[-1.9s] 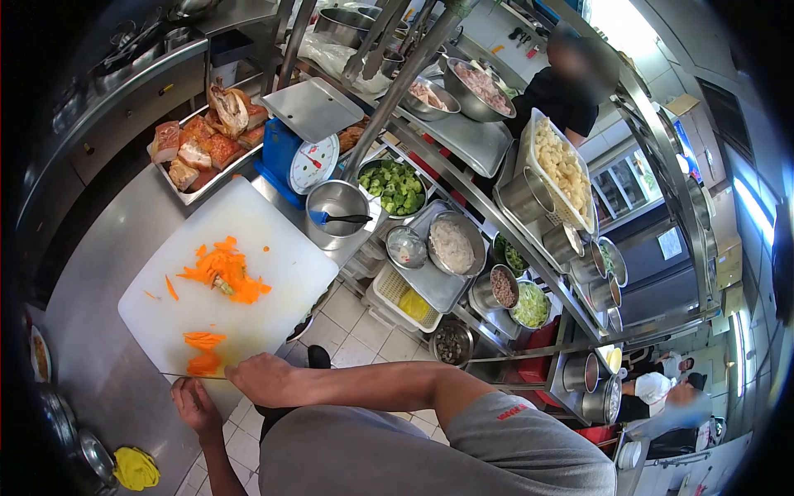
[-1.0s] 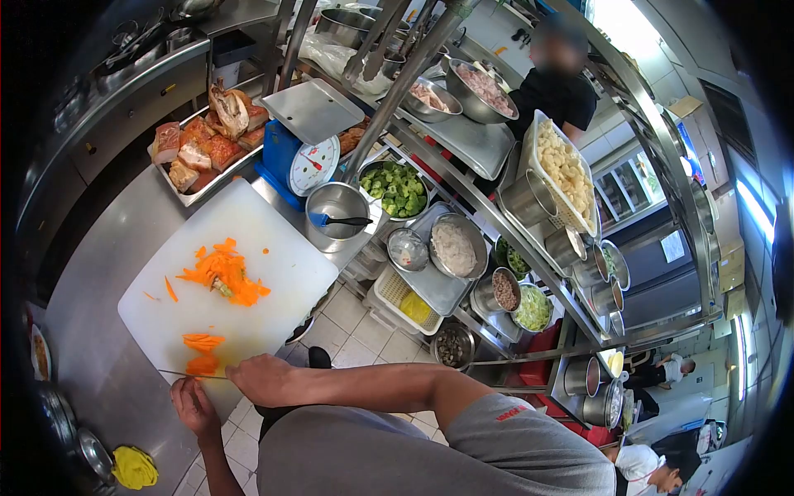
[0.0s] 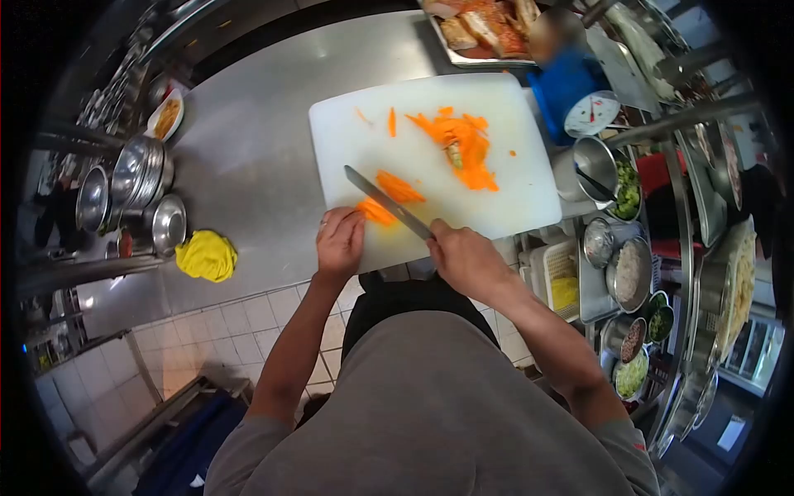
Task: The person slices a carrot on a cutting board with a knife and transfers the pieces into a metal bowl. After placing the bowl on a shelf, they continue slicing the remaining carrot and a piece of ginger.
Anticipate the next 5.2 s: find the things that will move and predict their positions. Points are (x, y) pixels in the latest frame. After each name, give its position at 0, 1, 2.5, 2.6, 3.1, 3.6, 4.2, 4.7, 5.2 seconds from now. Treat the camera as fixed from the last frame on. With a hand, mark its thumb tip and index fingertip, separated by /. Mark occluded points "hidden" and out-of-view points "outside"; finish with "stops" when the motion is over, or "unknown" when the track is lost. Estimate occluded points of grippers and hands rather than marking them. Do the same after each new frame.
kitchen knife: (392, 206) (362, 208) (408, 205) stops
thick carrot slice: hidden hidden hidden hidden (377, 209) (356, 174) (348, 167) stops
left hand: (361, 222)/(361, 216) (361, 222)/(361, 218) (369, 226)/(375, 206) (371, 227)/(373, 209) (366, 230)/(368, 217) (353, 189)/(351, 187) (353, 206)/(347, 190) (369, 219)/(362, 214) (375, 221)/(372, 208)
right hand: (437, 243)/(443, 241) (403, 238)/(414, 238) (441, 241)/(449, 239) (442, 239)/(450, 238) (441, 240)/(449, 237) (441, 240)/(450, 237) (442, 239)/(450, 237) stops

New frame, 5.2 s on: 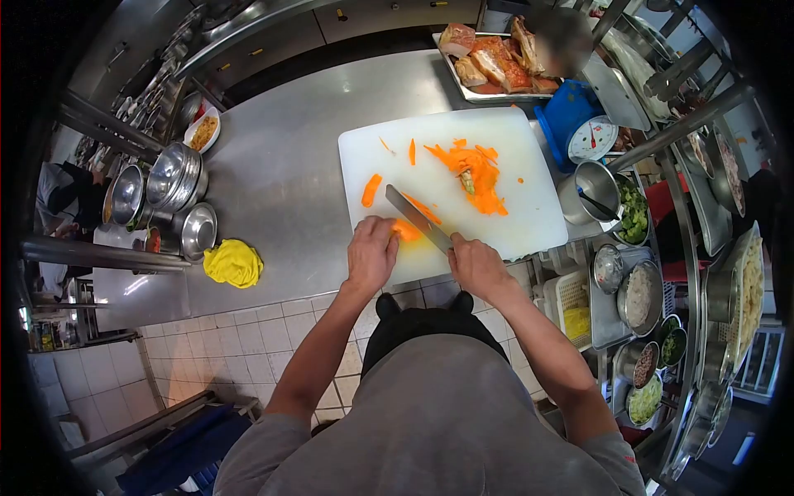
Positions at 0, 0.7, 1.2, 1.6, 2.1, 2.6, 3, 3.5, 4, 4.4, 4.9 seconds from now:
kitchen knife: (421, 221) (419, 239) (415, 244) (413, 236) (413, 237) (406, 242) (409, 235) (407, 244) (412, 253) (423, 240) (436, 232)
thick carrot slice: (371, 190) (371, 190) (371, 190) (371, 190) (371, 190) (371, 190) (371, 190) (371, 190) (371, 190) (371, 186) (385, 218)
left hand: (394, 237)/(392, 225) (394, 248)/(400, 238) (394, 245)/(399, 237) (393, 244)/(397, 237) (393, 244)/(397, 236) (389, 242)/(392, 236) (389, 243)/(390, 238) (388, 241)/(389, 236) (364, 228)/(364, 221) (375, 196)/(365, 186) (379, 223)/(383, 214)
right hand: (453, 252)/(459, 248) (450, 278)/(453, 275) (449, 290)/(451, 285) (441, 278)/(444, 279) (442, 276)/(446, 276) (435, 279)/(441, 281) (438, 272)/(444, 271) (433, 279)/(443, 279) (441, 289)/(450, 287) (449, 271)/(459, 271) (458, 265)/(467, 267)

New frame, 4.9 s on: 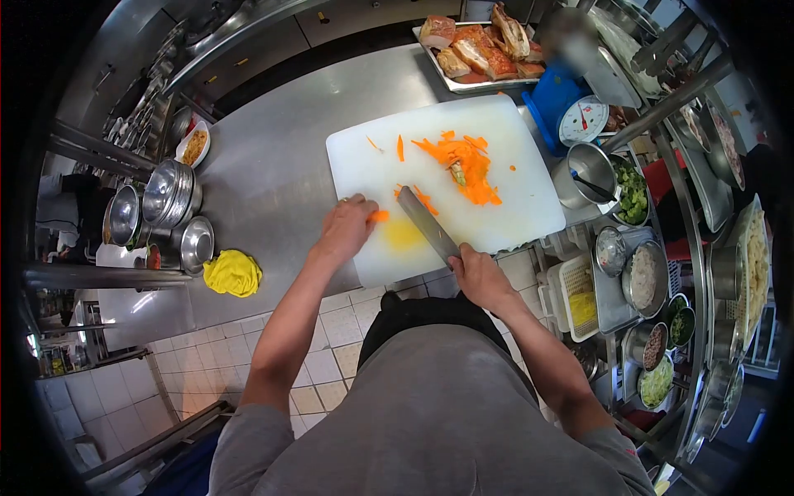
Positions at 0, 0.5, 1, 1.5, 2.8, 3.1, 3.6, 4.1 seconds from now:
kitchen knife: (429, 227) (417, 232) (408, 244) (405, 248) (396, 234) stops
thick carrot slice: (377, 217) (396, 241) stops
left hand: (371, 222)/(375, 212) (384, 250)/(384, 238) (386, 254)/(389, 244) stops
right hand: (453, 259)/(463, 260) (448, 263)/(456, 259) (440, 275)/(447, 273) (449, 279)/(450, 277) (432, 272)/(431, 258) stops

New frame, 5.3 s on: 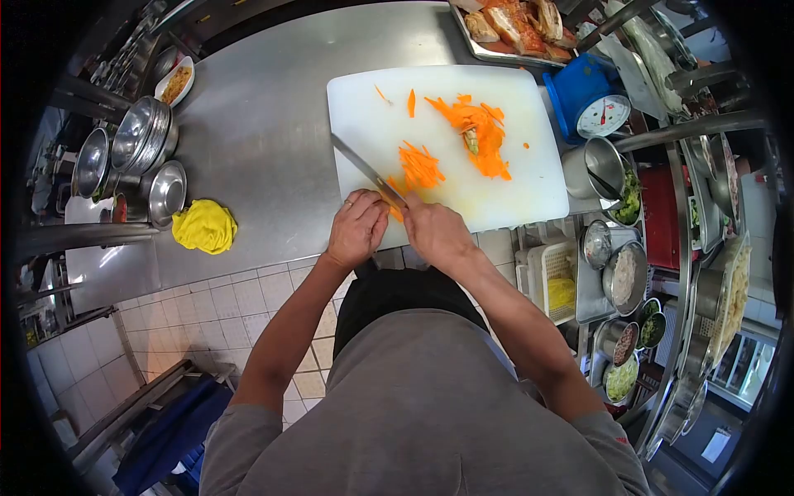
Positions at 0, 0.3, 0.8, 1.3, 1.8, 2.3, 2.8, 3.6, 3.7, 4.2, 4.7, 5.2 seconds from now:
kitchen knife: (371, 172) (382, 192) (374, 189) (380, 186) (402, 226) (414, 180) (396, 182) (392, 198) (392, 198) (379, 162) (406, 219) (420, 217)
thin carrot strip: (411, 103) (411, 103) (411, 103) (411, 103) (395, 136) (376, 178) (392, 209) (392, 206) (392, 207) hidden hidden hidden
carrot stem end: (471, 140) (471, 140) (471, 140) (471, 140) (471, 140) (471, 140) (471, 140) (471, 140) (471, 140) (471, 140) (474, 143) (531, 131)
left hand: (384, 213)/(386, 206) (383, 212)/(384, 206) (381, 212)/(381, 207) (369, 212)/(371, 207) (415, 101)/(408, 102) (372, 186)/(375, 176) (384, 217)/(386, 209) (386, 216)/(386, 208) (386, 215)/(386, 208) (381, 207)/(383, 201) (470, 130)/(466, 122) (526, 111)/(518, 107)
right hand: (408, 213)/(416, 211) (422, 232)/(432, 229) (412, 225)/(420, 222) (416, 229)/(423, 225) (423, 244)/(425, 237) (445, 217)/(450, 211) (433, 222)/(439, 218) (429, 236)/(438, 232) (428, 237)/(437, 233) (408, 209)/(418, 204) (432, 243)/(433, 237) (441, 237)/(435, 233)

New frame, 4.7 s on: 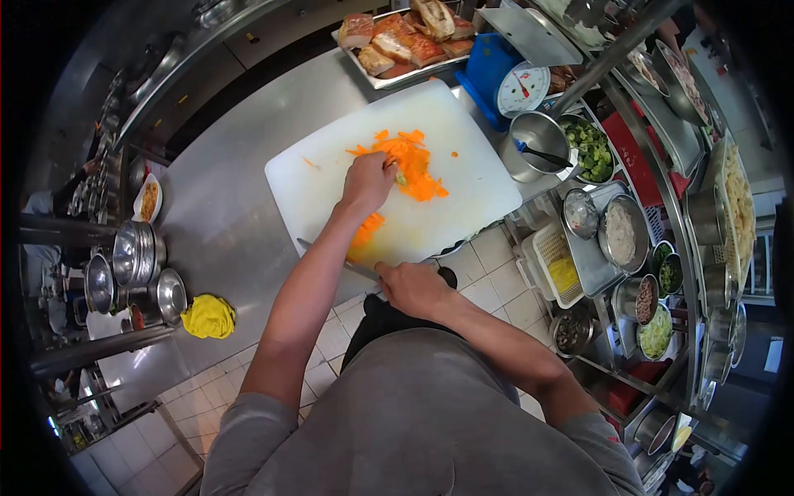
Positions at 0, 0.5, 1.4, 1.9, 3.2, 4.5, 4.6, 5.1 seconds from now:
kitchen knife: (356, 269) (367, 263) (365, 266) (343, 228) (345, 223) (332, 232) (330, 231) (320, 229)
carrot stem end: (399, 175) (452, 139) stops
thin carrot slices: hidden hidden (381, 154) (335, 249) (336, 246) (348, 250) stops
left hand: (389, 166)/(384, 160) (436, 124)/(428, 122) (382, 154)/(376, 154) (337, 247)/(330, 239) (339, 263)/(332, 263) (336, 258)/(335, 247) (337, 258)/(338, 248) (339, 257)/(339, 252)
right hand: (384, 282)/(386, 276) (392, 275)/(388, 272) (384, 268)/(382, 263) (386, 246)/(390, 238) (387, 248)/(390, 243) (377, 250)/(380, 243) (374, 250)/(381, 243) (365, 256)/(371, 253)

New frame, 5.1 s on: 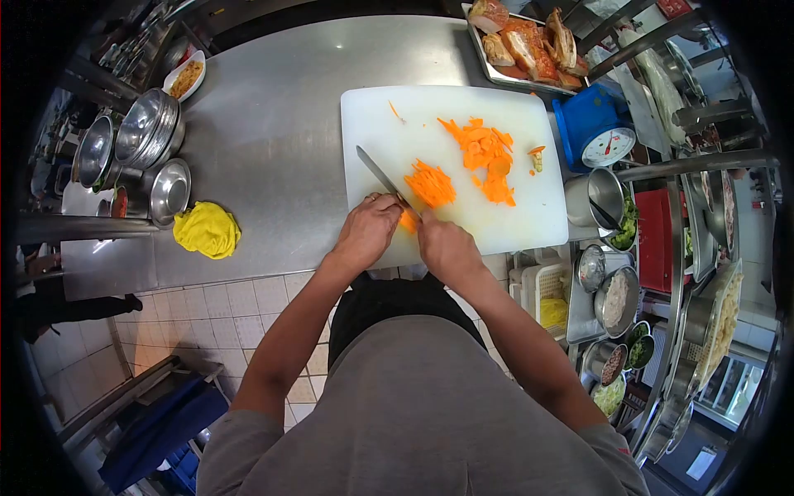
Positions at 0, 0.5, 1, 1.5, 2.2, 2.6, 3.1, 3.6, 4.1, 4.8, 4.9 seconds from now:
kitchen knife: (390, 185) (387, 184) (382, 182) (396, 164) (397, 196) (401, 195) (423, 207) (405, 192) (398, 191) (391, 190) (384, 183)
thin carrot slices: (407, 219) (405, 219) (401, 214) (409, 203) hidden hidden hidden hidden hidden hidden hidden
thin carrot slices: hidden hidden hidden hidden hidden (506, 176) (475, 139) (406, 213) stops
left hand: (396, 221)/(396, 216) (389, 222)/(391, 217) (388, 222)/(391, 215) (400, 215)/(403, 209) (500, 191)/(507, 188) (495, 186)/(497, 186) (476, 146)/(469, 145) (396, 231)/(401, 222) (396, 224)/(401, 216) stops
right hand: (427, 232)/(432, 231) (425, 234)/(428, 232) (415, 232)/(420, 228) (420, 211)/(428, 211) (441, 250)/(439, 249) (442, 249)/(439, 236) (445, 233)/(440, 231) (445, 231)/(445, 227) (440, 234)/(442, 230) (428, 231)/(430, 228) (426, 229)/(429, 226)

